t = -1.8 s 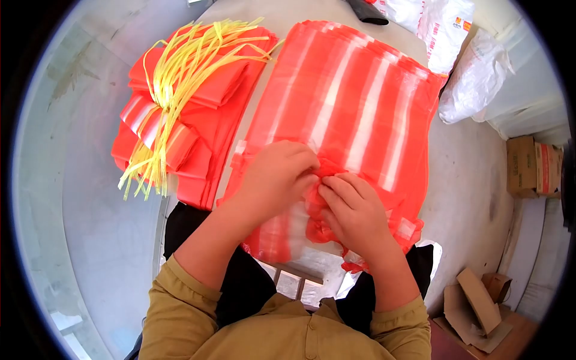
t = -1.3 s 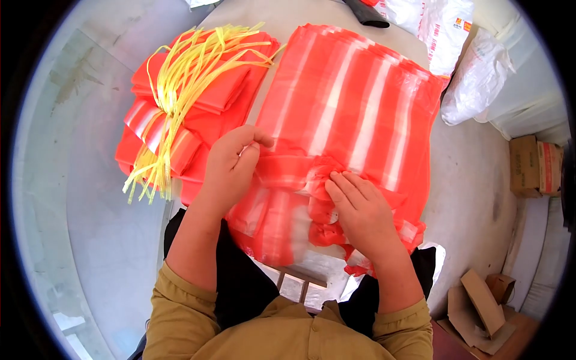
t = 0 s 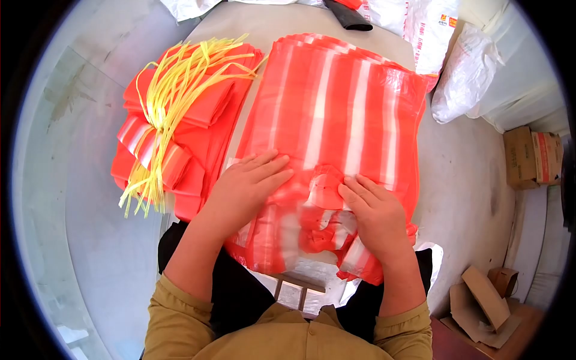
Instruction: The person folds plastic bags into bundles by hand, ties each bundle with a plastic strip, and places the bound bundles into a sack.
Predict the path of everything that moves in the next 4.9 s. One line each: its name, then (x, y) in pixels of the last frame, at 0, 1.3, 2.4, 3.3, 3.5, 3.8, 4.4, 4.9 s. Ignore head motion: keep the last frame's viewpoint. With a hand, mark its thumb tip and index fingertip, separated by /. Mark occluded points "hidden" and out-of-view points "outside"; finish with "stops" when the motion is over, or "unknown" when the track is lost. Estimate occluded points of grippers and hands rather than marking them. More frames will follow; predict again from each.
red and white striped plastic bag bundle: (331, 124) (333, 126) (332, 127) (334, 127) (332, 127) (336, 128) (333, 127) (331, 145)
left hand: (263, 185)/(287, 168) (297, 209)/(317, 194) (297, 206)/(315, 188) (301, 207)/(319, 194) (297, 201)/(313, 189) (299, 200)/(314, 187) (269, 191)/(284, 180) (262, 209)/(273, 200)
right hand: (357, 204)/(347, 186) (350, 213)/(328, 185) (330, 221)/(330, 192) (336, 205)/(337, 191) (339, 212)/(330, 194) (345, 207)/(337, 185) (351, 207)/(342, 188) (369, 222)/(355, 207)

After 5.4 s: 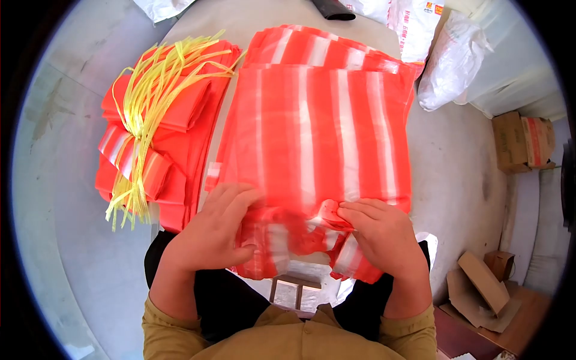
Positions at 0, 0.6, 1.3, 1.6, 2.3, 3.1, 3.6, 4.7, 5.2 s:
red and white striped plastic bag bundle: (317, 146) (319, 164) (327, 167) (326, 169) (328, 167) (329, 174) (327, 171) stops
left hand: (250, 231)/(259, 206) (258, 215)/(251, 206) (251, 206)/(245, 204) (242, 206)/(238, 208) (243, 232)/(255, 203) (244, 191)/(238, 168) (246, 190)/(242, 163) (274, 216)/(285, 184) (263, 209)/(273, 180)
right hand: (359, 224)/(345, 211) (342, 210)/(354, 211) (384, 213)/(385, 198) (384, 221)/(382, 214) (396, 227)/(384, 204) (400, 196)/(397, 193) (398, 181)/(403, 163) (367, 214)/(363, 189) (375, 207)/(366, 181)

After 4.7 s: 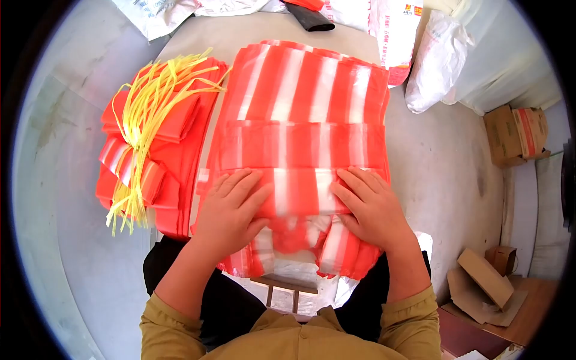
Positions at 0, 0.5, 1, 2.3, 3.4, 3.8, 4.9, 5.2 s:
red and white striped plastic bag bundle: (301, 171) (303, 169) (308, 185) (308, 178) (307, 176) (309, 173) (334, 173) (331, 179)
left hand: (257, 215)/(264, 184) (247, 208)/(253, 181) (228, 220)/(237, 199) (241, 173)/(223, 143) (261, 183)/(265, 165) (289, 201)/(301, 168) (301, 218)/(299, 177) (299, 223)/(304, 167)
right hand: (345, 210)/(337, 186) (352, 203)/(340, 177) (382, 216)/(371, 192) (387, 163)/(376, 159) (373, 168)/(378, 150) (331, 192)/(321, 165) (384, 154)/(397, 126) (363, 162)/(371, 137)

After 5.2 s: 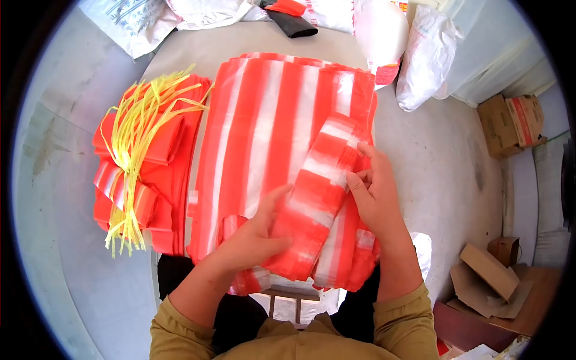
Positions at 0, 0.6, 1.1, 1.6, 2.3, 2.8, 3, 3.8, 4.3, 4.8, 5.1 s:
red and white striped plastic bag bundle: (319, 196) (318, 198) (316, 197) (319, 196) (317, 193) (317, 196) (316, 195) (313, 187) (310, 189) (308, 187) (313, 184)
left hand: (289, 242)/(290, 185) (292, 233)/(289, 190) (284, 218)/(289, 187) (292, 235)/(298, 195) (291, 245)/(306, 208) (290, 247)/(309, 217) (287, 249)/(307, 224) (294, 249)/(309, 215) (278, 218)/(294, 198) (276, 217)/(296, 198) (232, 179)/(219, 155)
right hand: (351, 176)/(358, 148) (361, 175)/(362, 148) (359, 205)/(355, 196) (320, 235)/(314, 223) (325, 209)/(321, 188) (315, 203)/(309, 167) (320, 196)/(319, 163) (323, 188)/(348, 141) (318, 190)/(336, 146) (312, 201)/(337, 145) (317, 199)/(340, 145)

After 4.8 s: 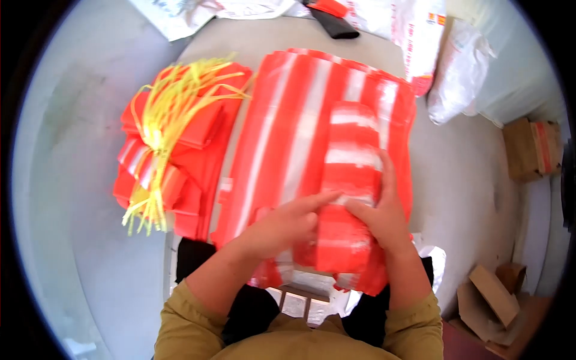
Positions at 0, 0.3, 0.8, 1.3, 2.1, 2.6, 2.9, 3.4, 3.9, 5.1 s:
red and white striped plastic bag bundle: (349, 187) (353, 186) (357, 186) (366, 192) (366, 191) (338, 198) (341, 187) (342, 191) stops
yellow plastic tying strip: hidden hidden hidden (228, 122) (298, 138) (369, 173) (385, 170) (310, 193) (373, 186) (327, 170)
left hand: (319, 213)/(334, 197) (273, 171)/(261, 145) (193, 156)/(177, 143) (223, 145)/(227, 134) (287, 171)/(283, 153) (317, 202)/(324, 184) (305, 201)/(307, 180) (306, 202)/(316, 188) (313, 201)/(319, 195) (337, 195)/(345, 186)
right hand: (350, 201)/(378, 150) (355, 200)/(380, 151) (360, 199)/(383, 150) (373, 195)/(386, 152) (372, 202)/(393, 152) (347, 218)/(369, 154) (349, 206)/(368, 151) (381, 188)/(377, 179) (418, 187)/(420, 190) (350, 200)/(334, 171)

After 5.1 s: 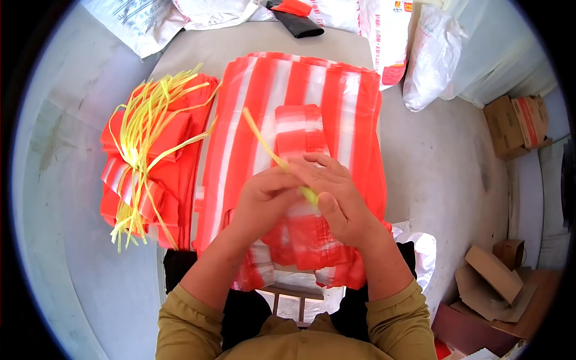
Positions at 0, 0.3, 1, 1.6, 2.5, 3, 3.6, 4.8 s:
yellow plastic tying strip: (286, 167) (294, 175) (303, 183) (306, 180) (292, 179) (321, 194) (297, 175) (306, 179)
left hand: (300, 191)/(308, 182) (294, 182)/(297, 173) (299, 189)/(300, 178) (289, 182)/(273, 185) (291, 191)/(286, 189) (296, 194)/(304, 177) (297, 191)/(293, 190) (297, 190)/(295, 190)
right hand: (309, 195)/(292, 168) (314, 191)/(303, 175) (316, 192)/(316, 185) (333, 181)/(337, 177) (305, 194)/(312, 196) (306, 192)/(306, 189) (308, 197)/(304, 186) (310, 201)/(303, 195)

